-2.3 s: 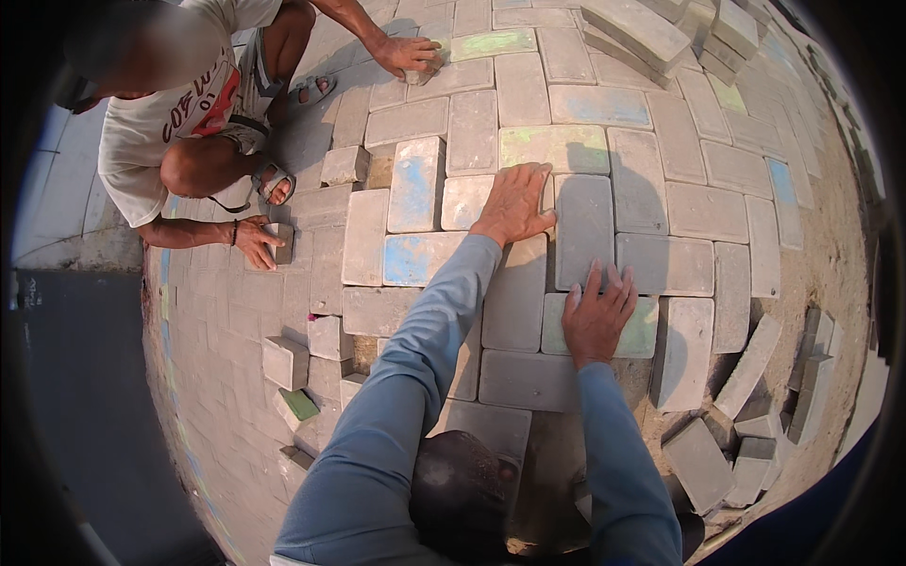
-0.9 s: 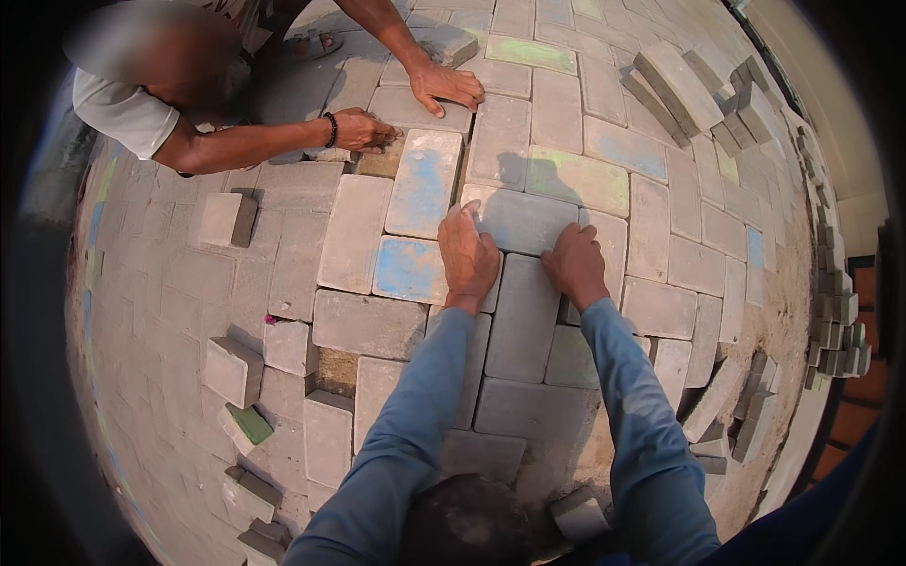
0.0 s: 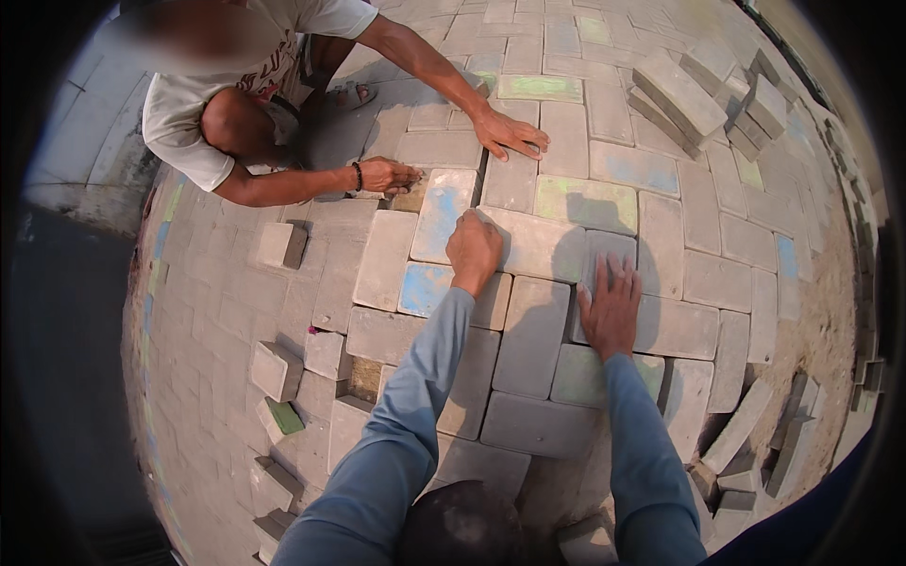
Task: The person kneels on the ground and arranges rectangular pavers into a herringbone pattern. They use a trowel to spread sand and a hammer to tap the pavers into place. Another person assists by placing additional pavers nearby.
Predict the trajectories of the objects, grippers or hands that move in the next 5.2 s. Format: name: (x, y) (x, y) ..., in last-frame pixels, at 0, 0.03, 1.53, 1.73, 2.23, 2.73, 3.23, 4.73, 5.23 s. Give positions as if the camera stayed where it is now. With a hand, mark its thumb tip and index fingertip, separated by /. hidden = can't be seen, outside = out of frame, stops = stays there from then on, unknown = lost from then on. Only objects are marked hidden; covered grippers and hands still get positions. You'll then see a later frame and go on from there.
left hand: (486, 219)/(469, 209) (485, 219)/(468, 208) (486, 264)/(485, 212) (483, 267)/(479, 215) (553, 252)/(557, 223) (571, 254)/(569, 212) (546, 226)/(538, 199) (536, 222)/(531, 196) (541, 222)/(532, 195)
right hand: (582, 282)/(603, 252) (582, 282)/(604, 252) (579, 280)/(600, 254) (581, 281)/(602, 255) (580, 279)/(600, 251) (598, 278)/(622, 254) (606, 242)/(634, 255) (609, 299)/(619, 283) (697, 314)/(706, 328)

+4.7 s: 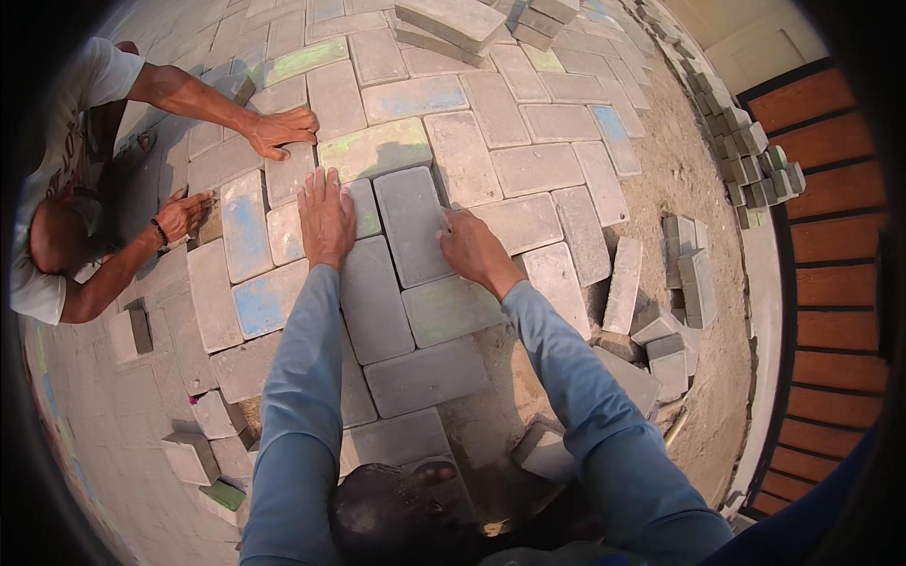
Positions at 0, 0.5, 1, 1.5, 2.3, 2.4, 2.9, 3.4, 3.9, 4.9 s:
right hand: (442, 234)/(447, 214) (542, 212)/(557, 221) (558, 206)/(570, 215) (541, 192)/(543, 188) (520, 183)/(525, 181) (565, 190)/(571, 188) (592, 222)/(604, 230) (584, 229)/(602, 232) (617, 189)/(625, 193) (608, 183)/(623, 184)

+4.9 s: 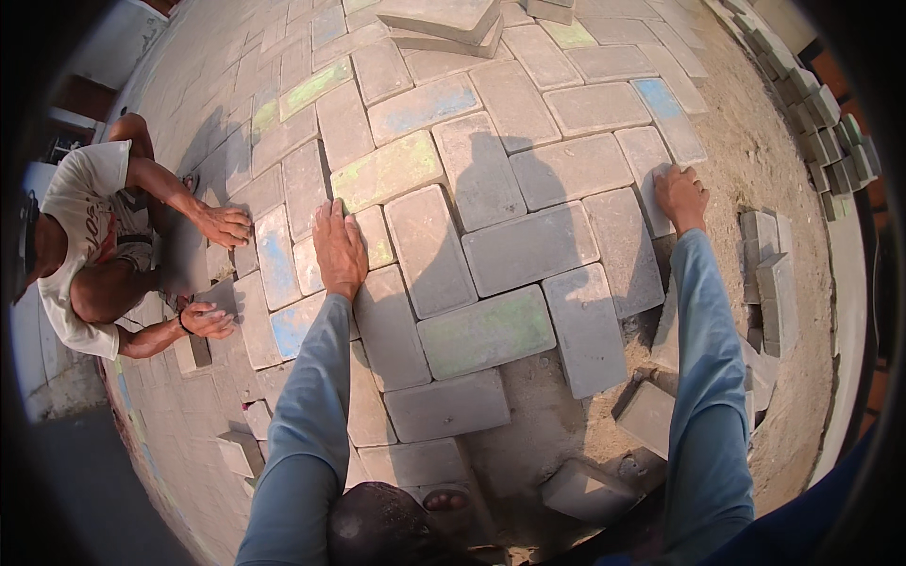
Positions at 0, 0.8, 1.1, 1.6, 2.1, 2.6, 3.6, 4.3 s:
left hand: (350, 220)/(337, 201) (369, 232)/(346, 213) (344, 319)/(314, 312) (335, 328)/(303, 323) (343, 334)/(310, 325) unknown
right hand: (658, 172)/(676, 171) (539, 459)/(535, 439) (595, 453)/(596, 432) (410, 196)/(373, 160) (374, 202)/(352, 175) (353, 210)/(346, 178) (367, 223)/(351, 176) (349, 219)/(332, 186)

